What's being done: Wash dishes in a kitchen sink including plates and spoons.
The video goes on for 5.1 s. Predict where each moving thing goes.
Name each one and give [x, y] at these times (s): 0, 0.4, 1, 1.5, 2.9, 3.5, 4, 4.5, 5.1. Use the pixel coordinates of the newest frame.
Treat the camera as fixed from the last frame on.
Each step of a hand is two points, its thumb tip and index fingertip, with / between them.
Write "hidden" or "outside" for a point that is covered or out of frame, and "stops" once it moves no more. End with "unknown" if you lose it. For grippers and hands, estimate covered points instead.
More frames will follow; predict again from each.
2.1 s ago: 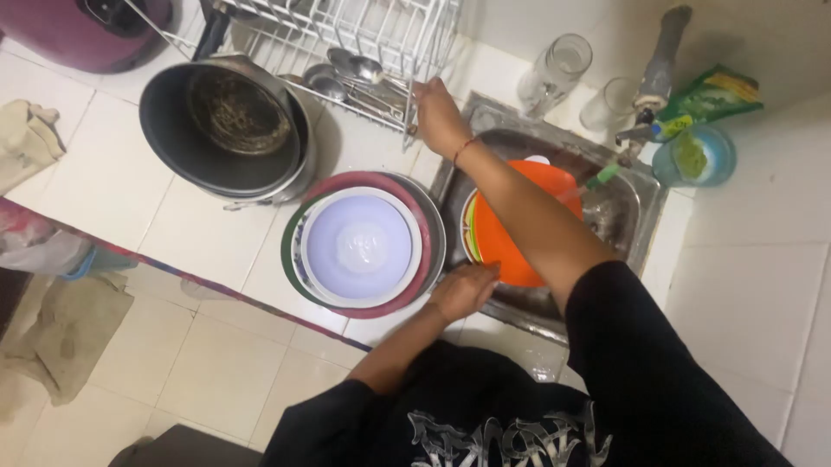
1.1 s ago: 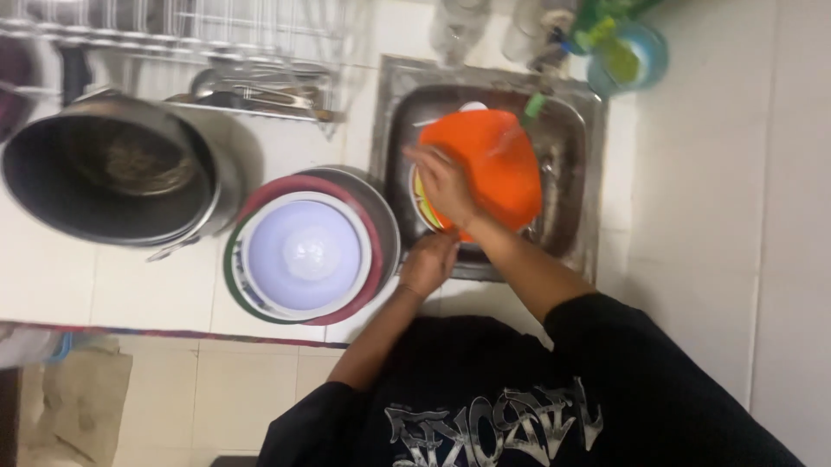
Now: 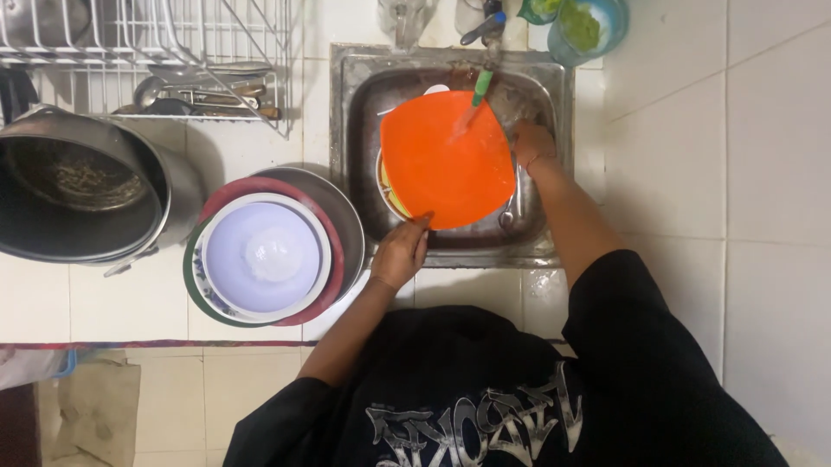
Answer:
metal spoon: [518, 184] [498, 156] [471, 154] [464, 149] [472, 150] [473, 156] [463, 118] [464, 132] [482, 161]
left hand: [424, 235]/[429, 214] [426, 234]/[432, 216] [426, 230]/[431, 214] [423, 231]/[431, 215] [462, 119]/[467, 117] [464, 116]/[466, 115] [455, 89]/[461, 82] [458, 112]/[457, 105] [459, 121]/[466, 117]
right hand: [513, 139]/[516, 134] [491, 112]/[488, 109] [465, 108]/[460, 103] [465, 103]/[461, 104] [477, 158]/[470, 167] [470, 146]/[461, 150] [468, 132]/[459, 138] [472, 160]/[468, 164] [491, 183]/[484, 189]

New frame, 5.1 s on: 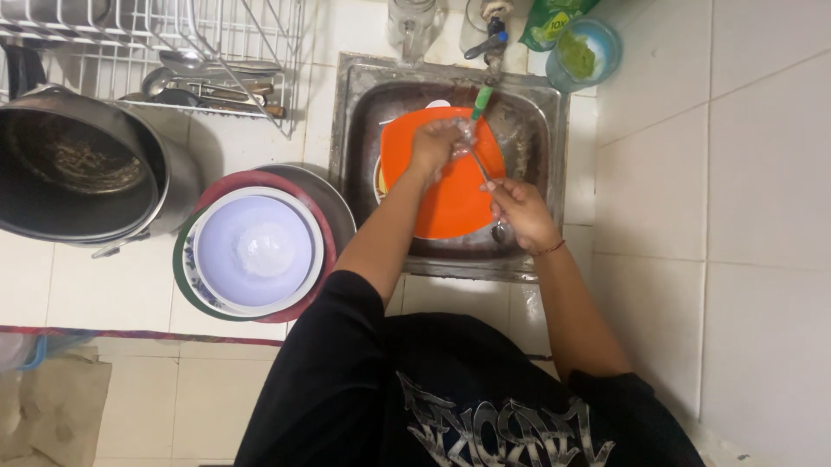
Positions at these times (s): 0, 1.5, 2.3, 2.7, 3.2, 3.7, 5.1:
metal spoon: [480, 166] [472, 201] [425, 142] [269, 74] [179, 56] hidden hidden
metal spoon: [500, 227] [500, 227] [500, 227] hidden hidden hidden [456, 139]
left hand: [461, 128]/[467, 124] [435, 206]/[444, 195] [417, 221]/[418, 222] [405, 230]/[409, 223] [389, 227]/[391, 220] [395, 229]/[398, 217] [413, 226]/[416, 222]
right hand: [489, 186]/[481, 192] [510, 204]/[511, 201] [457, 159]/[448, 147] [312, 91]/[290, 78] [223, 70]/[197, 55] [305, 113]/[294, 106] [492, 139]/[491, 135]

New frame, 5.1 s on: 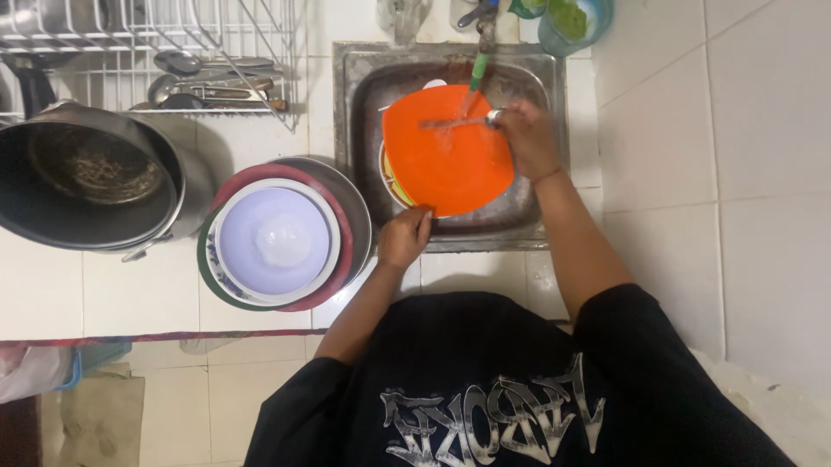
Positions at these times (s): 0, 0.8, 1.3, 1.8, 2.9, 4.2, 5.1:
metal spoon: [462, 123] [467, 121] [465, 104] [462, 99] [470, 138] [472, 144] [473, 147]
left hand: [429, 214]/[431, 210] [429, 212]/[431, 208] [429, 213]/[429, 211] [441, 167]/[439, 168] [458, 97]/[466, 111] [461, 102]/[471, 104] [457, 102]/[463, 100]
right hand: [499, 118]/[498, 114] [457, 84]/[452, 81] [458, 79]/[447, 80] [462, 90]/[458, 106] [470, 144]/[459, 149] [472, 149]/[460, 151] [475, 150]/[462, 151]

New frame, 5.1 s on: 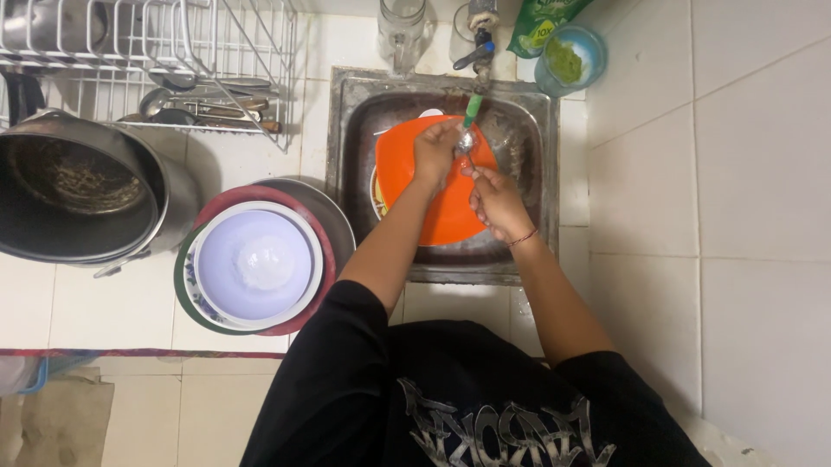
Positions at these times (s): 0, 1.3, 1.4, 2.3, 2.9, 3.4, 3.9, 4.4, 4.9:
metal spoon: [473, 170] [461, 108] [461, 110] [475, 172] [486, 192] [469, 201] [459, 208] [457, 189] [308, 116]
left hand: [460, 125]/[466, 124] [435, 143]/[443, 145] [435, 144]/[443, 146] [472, 136]/[475, 132] [452, 184]/[467, 159] [437, 200]/[441, 195] [434, 209]/[436, 205] [418, 239]/[424, 224] [412, 246]/[422, 230]
right hand: [475, 174]/[462, 173] [462, 124]/[453, 118] [463, 111]/[458, 130] [478, 174]/[464, 177] [498, 207]/[491, 193] [505, 212]/[500, 202] [481, 220]/[475, 212] [467, 202]/[458, 200] [350, 140]/[337, 123]

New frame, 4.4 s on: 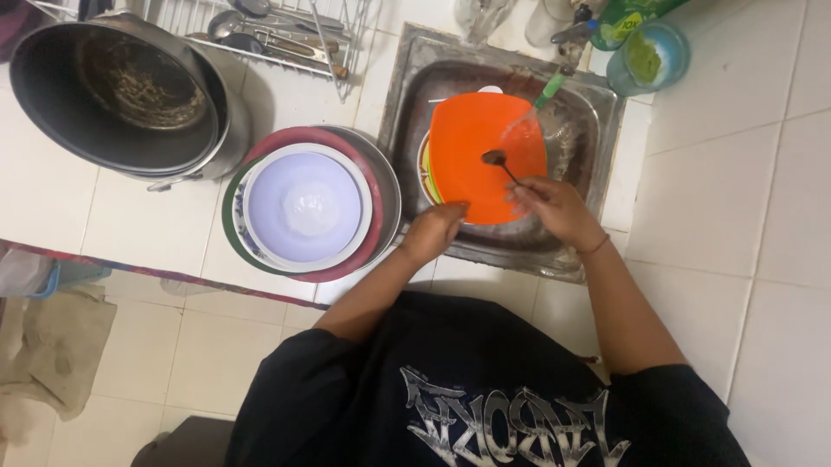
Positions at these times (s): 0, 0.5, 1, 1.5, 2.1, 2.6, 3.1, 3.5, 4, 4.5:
metal spoon: [512, 176] [386, 75] [296, 19] hidden hidden hidden hidden hidden hidden hidden
white plastic spoon: [479, 91] [479, 91] [479, 91] [479, 91] [478, 94] [471, 80] [494, 143] [509, 145] [505, 138] [503, 132]
left hand: [459, 219]/[468, 205] [452, 224]/[465, 211] [447, 223]/[456, 207] [447, 220]/[459, 202] [449, 220]/[458, 206] [447, 225]/[457, 208] [451, 225]/[462, 210] [486, 164]/[485, 152] [503, 132]/[509, 139] [505, 119]/[513, 128]
right hand: [519, 191]/[509, 187] [421, 107]/[413, 87] [314, 19]/[313, 23] [450, 72]/[455, 64] [485, 87]/[495, 94] [497, 87]/[498, 81] [518, 118]/[514, 112] [514, 124]/[515, 111] [514, 121]/[511, 118] [513, 109]/[509, 104]

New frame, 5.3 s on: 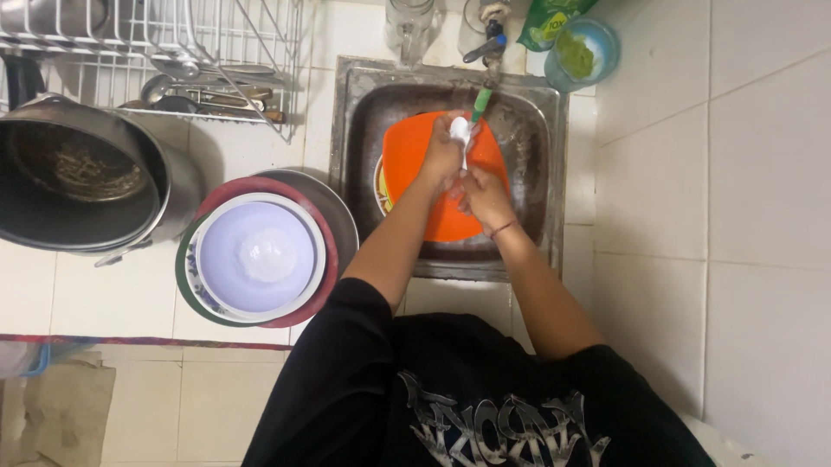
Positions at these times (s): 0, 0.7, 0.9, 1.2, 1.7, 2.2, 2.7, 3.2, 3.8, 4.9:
white plastic spoon: [464, 149] [469, 162] [472, 159] [472, 161] [472, 167] [475, 162] [469, 121] [467, 134] [478, 158] [463, 202]
left hand: [462, 138]/[463, 118] [467, 129]/[473, 138] [463, 132]/[473, 136] [470, 131]/[477, 134] [468, 131]/[470, 145] [469, 131]/[473, 138] [456, 129]/[462, 121] [453, 142]/[460, 115] [471, 142]/[474, 127] [446, 204]/[458, 193]
right hand: [463, 173]/[457, 168] [472, 174]/[460, 171] [475, 173]/[463, 173] [473, 175]/[462, 173] [475, 177]/[464, 175] [478, 175]/[466, 174] [471, 143]/[462, 137] [471, 142]/[466, 143] [481, 161]/[469, 162] [476, 206]/[470, 198]

